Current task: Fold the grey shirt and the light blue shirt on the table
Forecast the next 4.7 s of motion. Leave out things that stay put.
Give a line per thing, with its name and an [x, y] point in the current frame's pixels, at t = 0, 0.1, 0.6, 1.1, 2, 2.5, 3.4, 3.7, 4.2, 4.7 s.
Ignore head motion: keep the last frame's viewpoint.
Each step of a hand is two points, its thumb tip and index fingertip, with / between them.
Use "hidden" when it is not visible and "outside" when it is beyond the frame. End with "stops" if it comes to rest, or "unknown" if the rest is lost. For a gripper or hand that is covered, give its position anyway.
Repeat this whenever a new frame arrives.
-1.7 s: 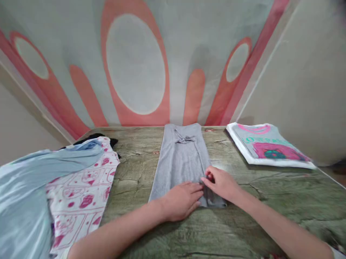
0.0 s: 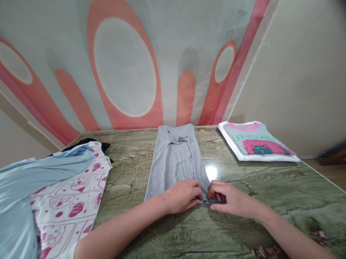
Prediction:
grey shirt: [177, 163] [177, 162] [176, 163] [176, 161] [182, 171] [182, 176] [181, 172] [181, 168] stops
left hand: [202, 205]/[203, 202] [202, 204]/[201, 202] [203, 202]/[204, 200] [195, 191]/[196, 187] [178, 174]/[176, 160] [172, 171]/[169, 158] [163, 163]/[163, 161] [163, 162]/[163, 159] [169, 152]/[167, 152] [168, 154]/[167, 154]
right hand: [215, 207]/[212, 202] [215, 205]/[211, 203] [210, 191]/[203, 190] [205, 199]/[197, 180] [188, 157]/[188, 146] [193, 166]/[195, 153] [178, 128]/[180, 129] [174, 130]/[177, 131] [176, 129]/[177, 130] [174, 127]/[174, 130]

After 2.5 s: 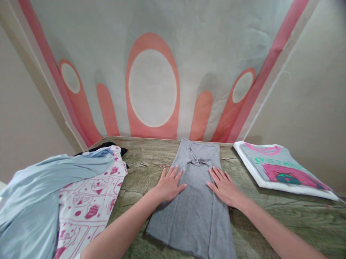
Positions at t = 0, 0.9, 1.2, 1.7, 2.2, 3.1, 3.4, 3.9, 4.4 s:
grey shirt: [196, 193] [193, 188] [194, 183] [194, 182] [194, 183] [195, 181] [195, 180] [192, 180] [192, 179]
left hand: [186, 186]/[183, 171] [177, 175]/[177, 173] [177, 174]/[177, 171] [184, 165]/[181, 164] [183, 166]/[182, 166] [186, 171]/[185, 171] [182, 169]/[183, 167] [179, 166]/[181, 164] [176, 164]/[178, 163]
right hand: [208, 184]/[210, 170] [193, 141]/[194, 142] [189, 143]/[191, 144] [190, 142]/[191, 143] [189, 140]/[188, 143] [189, 145]/[191, 146] [188, 143]/[188, 144] [185, 140]/[186, 143] [196, 140]/[198, 141]

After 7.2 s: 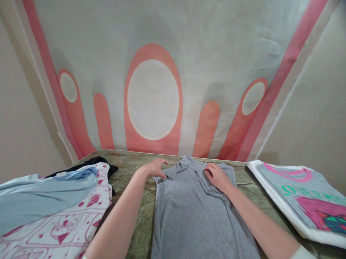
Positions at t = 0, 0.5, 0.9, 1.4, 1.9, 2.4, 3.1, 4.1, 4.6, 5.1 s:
left hand: [164, 178]/[168, 165] [164, 162]/[163, 164] [152, 154]/[152, 162] [158, 159]/[157, 161] [192, 168]/[193, 169] [171, 165]/[174, 164] [183, 173]/[184, 166] [182, 174]/[178, 163] [182, 175]/[180, 165] [203, 191]/[205, 181]
right hand: [207, 172]/[205, 171] [202, 174]/[201, 174] [200, 176]/[200, 174] [200, 176]/[200, 174] [200, 176]/[200, 175] [197, 174]/[203, 179] [206, 171]/[203, 170] [211, 172]/[211, 169] [211, 171]/[211, 168] [211, 180]/[215, 184]

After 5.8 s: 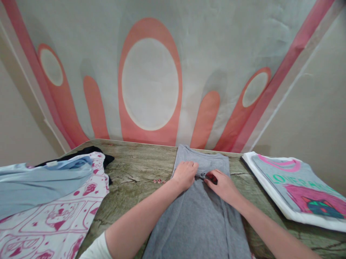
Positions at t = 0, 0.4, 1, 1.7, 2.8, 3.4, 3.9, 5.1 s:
grey shirt: [200, 201] [199, 202] [200, 201] [200, 206] [199, 218] [200, 223] [203, 216] [207, 206]
left hand: [193, 175]/[196, 171] [196, 176]/[198, 172] [200, 174]/[196, 176] [171, 171]/[169, 176] [178, 171]/[175, 166] [169, 191]/[172, 175] [182, 200]/[182, 184] [177, 185]/[178, 172]
right hand: [207, 180]/[207, 179] [208, 179]/[209, 180] [214, 184]/[209, 186] [204, 183]/[200, 175] [206, 183]/[201, 177] [207, 181]/[203, 171] [196, 170]/[195, 161] outside

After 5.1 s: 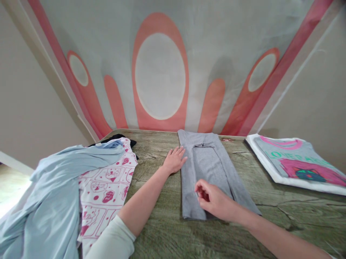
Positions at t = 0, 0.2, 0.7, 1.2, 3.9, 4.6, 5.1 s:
grey shirt: [209, 170] [208, 170] [207, 169] [210, 170] [209, 180] [206, 180] [205, 180]
left hand: [186, 159]/[186, 150] [186, 158]/[186, 150] [190, 188]/[193, 177] [190, 216]/[194, 209] unknown
right hand: [201, 200]/[196, 196] [205, 202]/[200, 201] [208, 195]/[206, 193] [248, 205]/[244, 203] [214, 185]/[207, 172] [197, 170]/[193, 161] [206, 163]/[208, 154]

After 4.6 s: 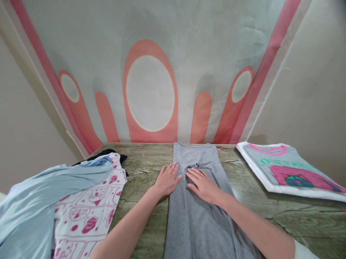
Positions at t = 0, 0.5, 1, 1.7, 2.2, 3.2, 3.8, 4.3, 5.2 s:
left hand: [181, 177]/[179, 166] [179, 175]/[177, 164] [172, 167]/[171, 167] [171, 167]/[170, 169] [182, 173]/[186, 168] [179, 174]/[179, 163] [179, 173]/[178, 164] [176, 179]/[180, 172] [176, 241]/[189, 236]
right hand: [189, 185]/[186, 174] [199, 176]/[201, 166] [197, 177]/[195, 167] [191, 185]/[187, 176] [191, 185]/[187, 176] [191, 185]/[187, 174] [203, 174]/[203, 164] [220, 176]/[212, 169] [245, 222]/[238, 224]

